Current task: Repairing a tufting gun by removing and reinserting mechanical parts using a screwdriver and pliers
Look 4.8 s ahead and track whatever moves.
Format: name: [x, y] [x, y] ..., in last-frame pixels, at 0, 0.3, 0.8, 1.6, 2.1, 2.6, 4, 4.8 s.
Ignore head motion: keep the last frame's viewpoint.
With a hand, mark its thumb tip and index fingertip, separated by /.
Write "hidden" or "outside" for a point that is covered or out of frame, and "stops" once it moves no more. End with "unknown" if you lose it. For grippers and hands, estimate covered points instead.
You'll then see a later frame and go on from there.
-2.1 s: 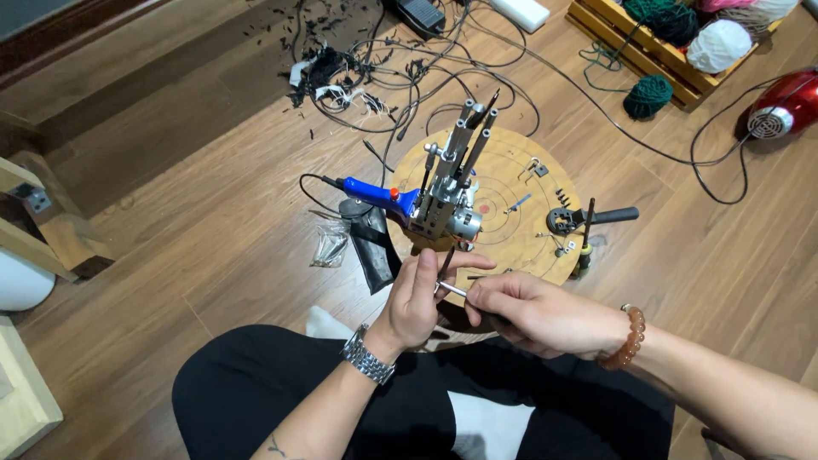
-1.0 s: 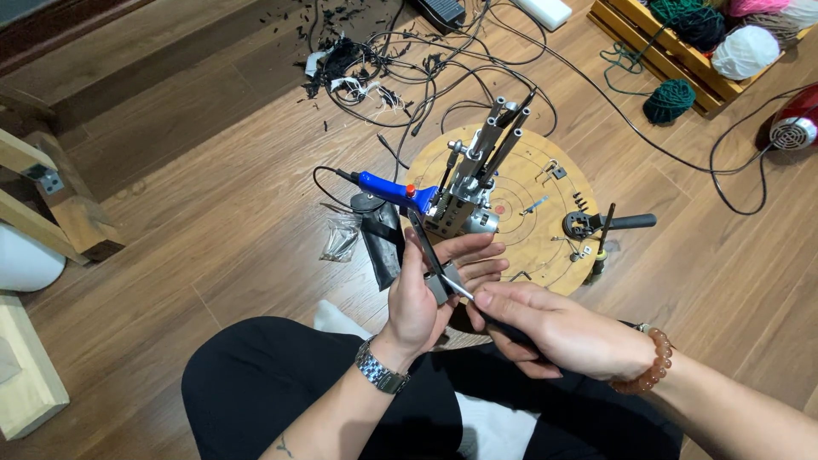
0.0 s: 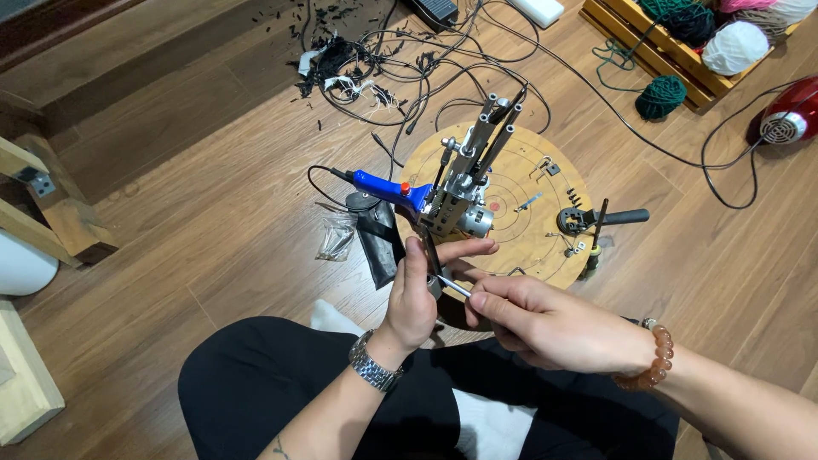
metal block with scissor blades: [435, 275] [439, 263] [434, 262] [435, 258] [444, 257] [456, 271] [418, 266] [416, 269]
left hand: [412, 240]/[489, 248] [425, 261]/[493, 249] [427, 264]/[488, 250] [429, 263]/[480, 246] [437, 261]/[486, 246] [434, 265]/[498, 256] [380, 220]/[445, 206] [372, 229]/[445, 209]
right hand: [470, 297]/[477, 331] [467, 284]/[485, 329] [466, 299]/[485, 321] [464, 298]/[480, 306] [469, 299]/[485, 307] [470, 302]/[494, 331] [464, 307]/[478, 327] [462, 296]/[466, 328]

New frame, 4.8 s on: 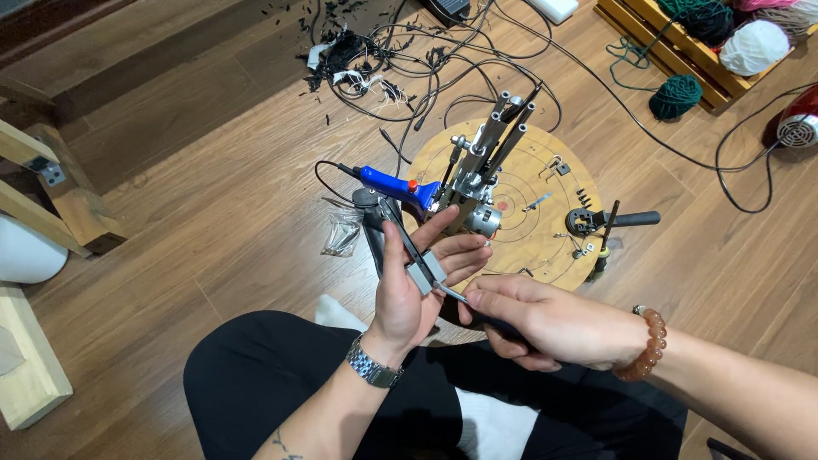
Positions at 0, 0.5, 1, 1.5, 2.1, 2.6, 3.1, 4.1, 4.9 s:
metal block with scissor blades: [423, 267] [419, 267] [426, 271] [425, 271] [420, 272] [419, 271] [427, 275] [452, 303] [465, 288]
black-handled screwdriver: [472, 307] [468, 300] [458, 286] [461, 289] [477, 296] [465, 278] [485, 285] [532, 300] [554, 300]
left hand: [380, 226]/[454, 207] [376, 222]/[449, 203] [391, 226]/[459, 208] [387, 233]/[468, 216] [375, 230]/[459, 213] [371, 226]/[457, 206] [386, 235]/[470, 216] [475, 294]/[457, 235] [482, 274]/[463, 218]
right hand: [469, 295]/[473, 328] [468, 292]/[462, 323] [464, 281]/[467, 314] [465, 288]/[464, 320] [467, 302]/[448, 295] [463, 288]/[444, 287] [462, 287]/[478, 308] [473, 319]/[471, 302] [497, 300]/[498, 283]

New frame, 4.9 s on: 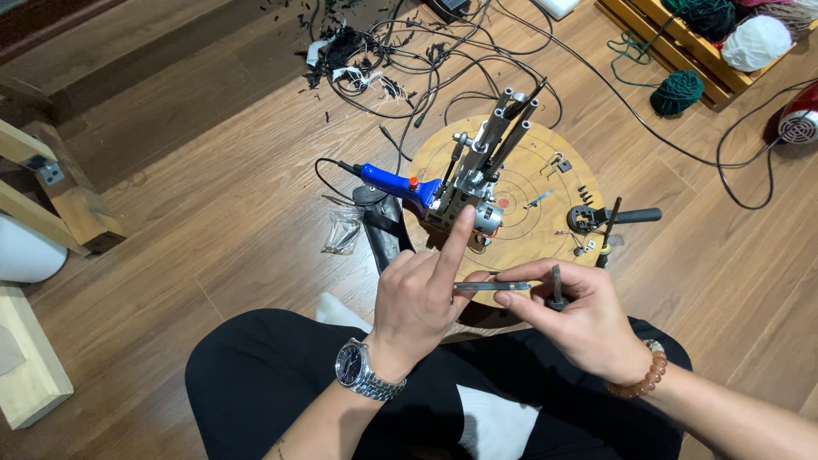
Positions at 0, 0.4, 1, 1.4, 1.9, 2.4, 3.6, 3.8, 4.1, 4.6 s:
metal block with scissor blades: [468, 286] [468, 281] [464, 274] [458, 274] [455, 275] [459, 278] [460, 279] [440, 269] [429, 261] [409, 259]
black-handled screwdriver: [557, 298] [571, 294] [568, 280] [576, 271] [577, 275] [576, 278] [582, 276] [572, 264] [519, 292] [457, 312]
left hand: [485, 271]/[466, 215] [478, 262]/[466, 212] [473, 280]/[464, 208] [471, 278]/[452, 205] [468, 275]/[451, 207] [471, 266]/[461, 212] [474, 268]/[464, 213] [486, 280]/[477, 231] [412, 222]/[469, 233] [385, 218]/[432, 229]
right hand: [500, 298]/[501, 280] [514, 295]/[514, 275] [534, 251]/[510, 277] [528, 259]/[520, 281] [525, 263]/[518, 278] [528, 269]/[523, 267] [539, 269]/[527, 268] [537, 267]/[524, 256] [515, 296]/[497, 291] [462, 323]/[433, 313]

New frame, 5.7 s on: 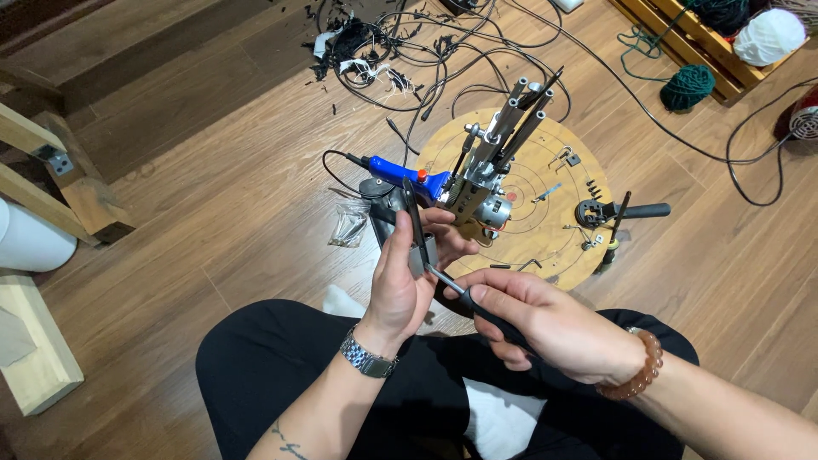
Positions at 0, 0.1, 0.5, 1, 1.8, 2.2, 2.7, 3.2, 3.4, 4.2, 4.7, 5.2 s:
metal block with scissor blades: [422, 249] [422, 249] [423, 229] [409, 226] [413, 223] [433, 229] [435, 231] [440, 236] [439, 234] [433, 228] [441, 246] [434, 256]
black-handled screwdriver: [469, 298] [468, 296] [463, 288] [450, 280] [440, 269] [464, 273] [454, 272] [459, 283] [458, 283] [454, 285] [476, 282] [595, 245]
left hand: [398, 216]/[449, 220] [404, 220]/[452, 221] [414, 236]/[459, 237] [404, 236]/[451, 244] [409, 232]/[451, 237] [428, 231]/[467, 228] [429, 237]/[468, 242] [439, 243]/[469, 257] [436, 240]/[465, 254] [431, 235]/[453, 249] [430, 222]/[459, 222] [413, 216]/[454, 225]
right hand: [474, 290]/[446, 298] [474, 293]/[451, 293] [465, 287]/[439, 279] [454, 283]/[425, 269] [454, 294]/[428, 264] [460, 277]/[465, 295] [452, 273]/[477, 293] [464, 291]/[473, 283] [461, 293]/[472, 285] [457, 292]/[465, 275] [459, 290]/[476, 288] [582, 262]/[574, 232]

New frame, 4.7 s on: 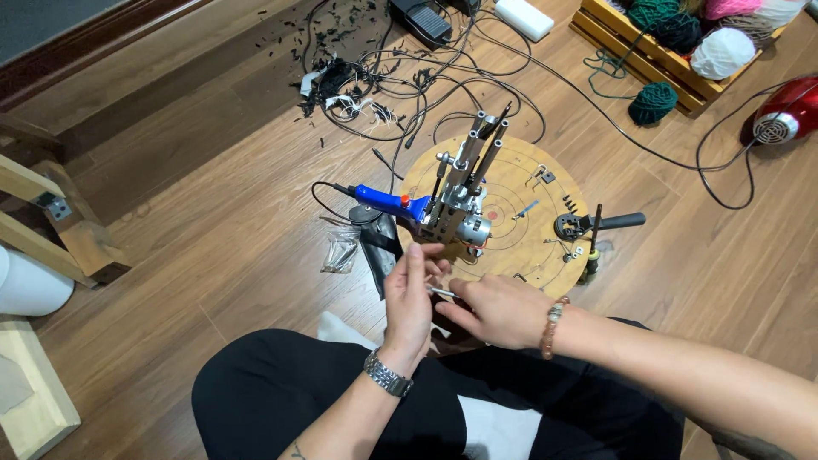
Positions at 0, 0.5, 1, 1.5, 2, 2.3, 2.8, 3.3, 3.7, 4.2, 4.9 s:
metal block with scissor blades: [426, 266] [420, 276] [436, 285] [441, 284] [451, 290] [450, 287] [460, 289] [468, 287] [466, 284] [466, 283] [473, 291]
black-handled screwdriver: [455, 298] [568, 255] [546, 257] [529, 257] stops
short black metal pin: hidden [487, 280] [487, 280] [487, 280] [494, 281] [499, 281] [507, 282] [509, 286] [513, 291] [503, 299] [503, 302]
left hand: [413, 244]/[441, 242] [397, 240]/[436, 245] [404, 245]/[459, 254] [415, 250]/[463, 249] [445, 270]/[471, 262] [442, 264]/[468, 258] [451, 267]/[468, 263] [453, 264]/[463, 263] [452, 263]/[457, 264] [450, 257]/[460, 256] [458, 267]/[470, 263]
right hand: [444, 306]/[461, 304] [562, 273]/[553, 245] [544, 273]/[547, 253] [527, 274]/[534, 252] [484, 286]/[482, 278] [481, 275]/[481, 271] [512, 288]/[498, 266] [518, 291]/[502, 270] [521, 295]/[503, 278] [510, 306]/[501, 284] [507, 318]/[513, 292]

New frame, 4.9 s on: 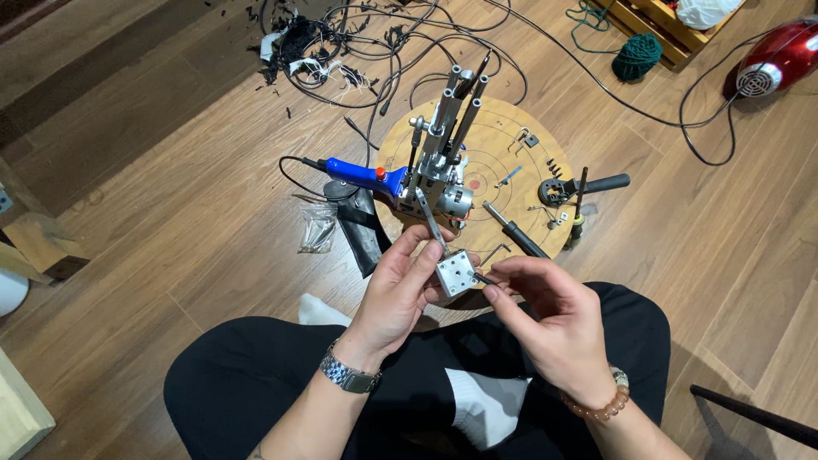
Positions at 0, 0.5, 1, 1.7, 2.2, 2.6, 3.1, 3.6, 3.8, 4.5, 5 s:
metal block with scissor blades: [454, 270] [457, 272] [459, 269] [468, 259] [473, 260] [470, 258] [471, 257] [473, 259] stops
left hand: [437, 245]/[451, 240] [444, 251]/[449, 242] [449, 260]/[450, 241] [463, 276]/[463, 232] [468, 281]/[466, 236] [465, 277]/[464, 234] [469, 282]/[465, 236] [472, 285]/[468, 241] [472, 287]/[466, 240] [475, 290]/[470, 244] [477, 290]/[471, 246]
right hand: [490, 296]/[497, 269] [480, 298]/[494, 267] [479, 295]/[494, 264] [488, 286]/[509, 256] [489, 283]/[511, 255] [493, 285]/[495, 272] [493, 284]/[496, 272] [492, 286]/[503, 267] [497, 280]/[497, 278] [501, 279]/[504, 284] [500, 285]/[499, 277]

